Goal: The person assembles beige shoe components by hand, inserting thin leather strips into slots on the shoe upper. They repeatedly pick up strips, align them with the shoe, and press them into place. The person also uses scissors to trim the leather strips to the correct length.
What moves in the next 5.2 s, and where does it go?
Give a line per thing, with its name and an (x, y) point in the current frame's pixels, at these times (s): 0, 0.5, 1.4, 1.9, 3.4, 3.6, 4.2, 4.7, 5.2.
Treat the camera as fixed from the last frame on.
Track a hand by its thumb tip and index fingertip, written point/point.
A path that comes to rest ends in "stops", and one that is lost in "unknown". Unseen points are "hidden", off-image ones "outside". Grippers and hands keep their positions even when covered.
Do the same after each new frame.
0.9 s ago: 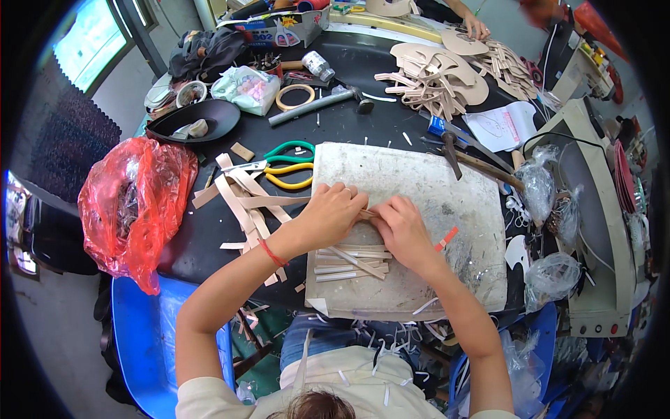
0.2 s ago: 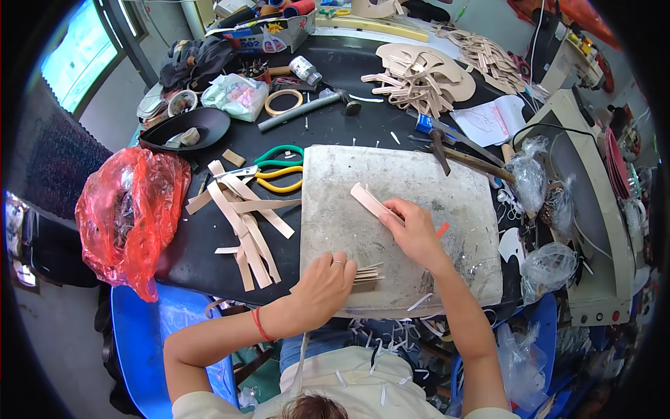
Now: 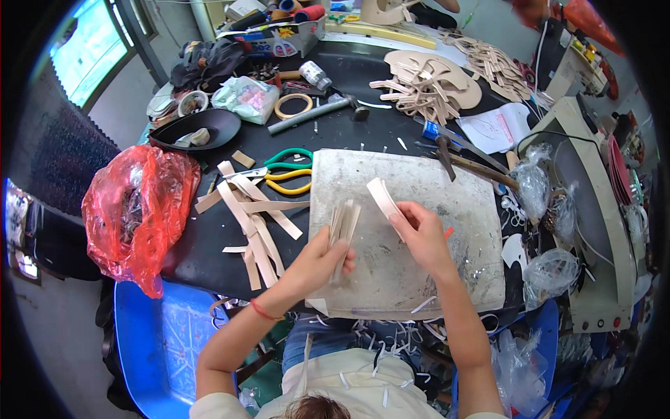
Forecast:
bundle of short beige strips: (342, 233) (343, 237) (370, 268) (335, 238) (354, 316) (345, 302) (318, 259) (319, 307) (341, 295)
small stack of beige strips: (385, 204) (345, 222) hidden hidden hidden hidden hidden hidden hidden
thin rubber band: hidden hidden hidden hidden (382, 264) (369, 258) (368, 268) (351, 273) (364, 280)
left hand: (350, 244)/(349, 249) (336, 225)/(356, 219) (371, 277)/(377, 283) (344, 255)/(350, 271) (348, 326)/(358, 309) (351, 325)/(356, 313) (332, 299)/(337, 290) (336, 313)/(339, 307) (347, 310)/(347, 306)
right hand: (390, 218)/(389, 211) (357, 241)/(361, 231) (366, 254)/(347, 273) (513, 227)/(513, 227) (369, 254)/(369, 219) (353, 273)/(366, 217) (367, 278)/(361, 237) (346, 285)/(348, 249) (366, 296)/(359, 268)

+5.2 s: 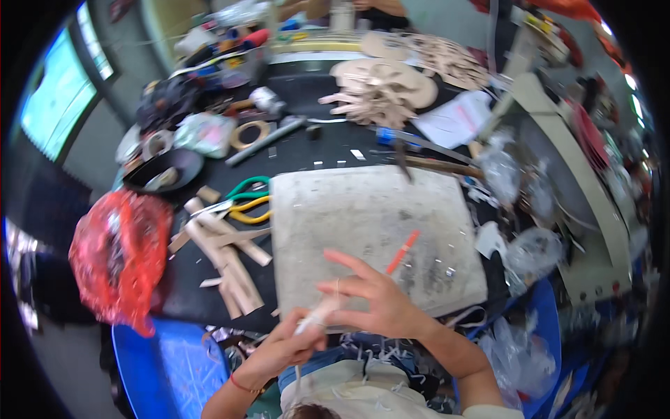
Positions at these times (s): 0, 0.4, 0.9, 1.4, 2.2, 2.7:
bundle of short beige strips: (319, 312) (459, 190) (474, 190) stops
pile of long beige leather strips: (224, 251) (224, 251) (189, 249) (242, 351) (239, 339) hidden
flat orange tool: (402, 252) (402, 252) (402, 252) (402, 252) (398, 249) (490, 206)
thin rubber band: (335, 295) (460, 195) hidden hidden hidden hidden
left hand: (323, 326)/(324, 322) (204, 217)/(197, 215) (153, 230)/(150, 223) (260, 376)/(259, 364) (272, 341)/(263, 327) (363, 303)/(363, 272)
right hand: (338, 311)/(327, 286) (457, 216)/(465, 198) (397, 279)/(399, 266) (411, 294)/(430, 258) (413, 262)/(414, 253) (478, 239)/(488, 227)

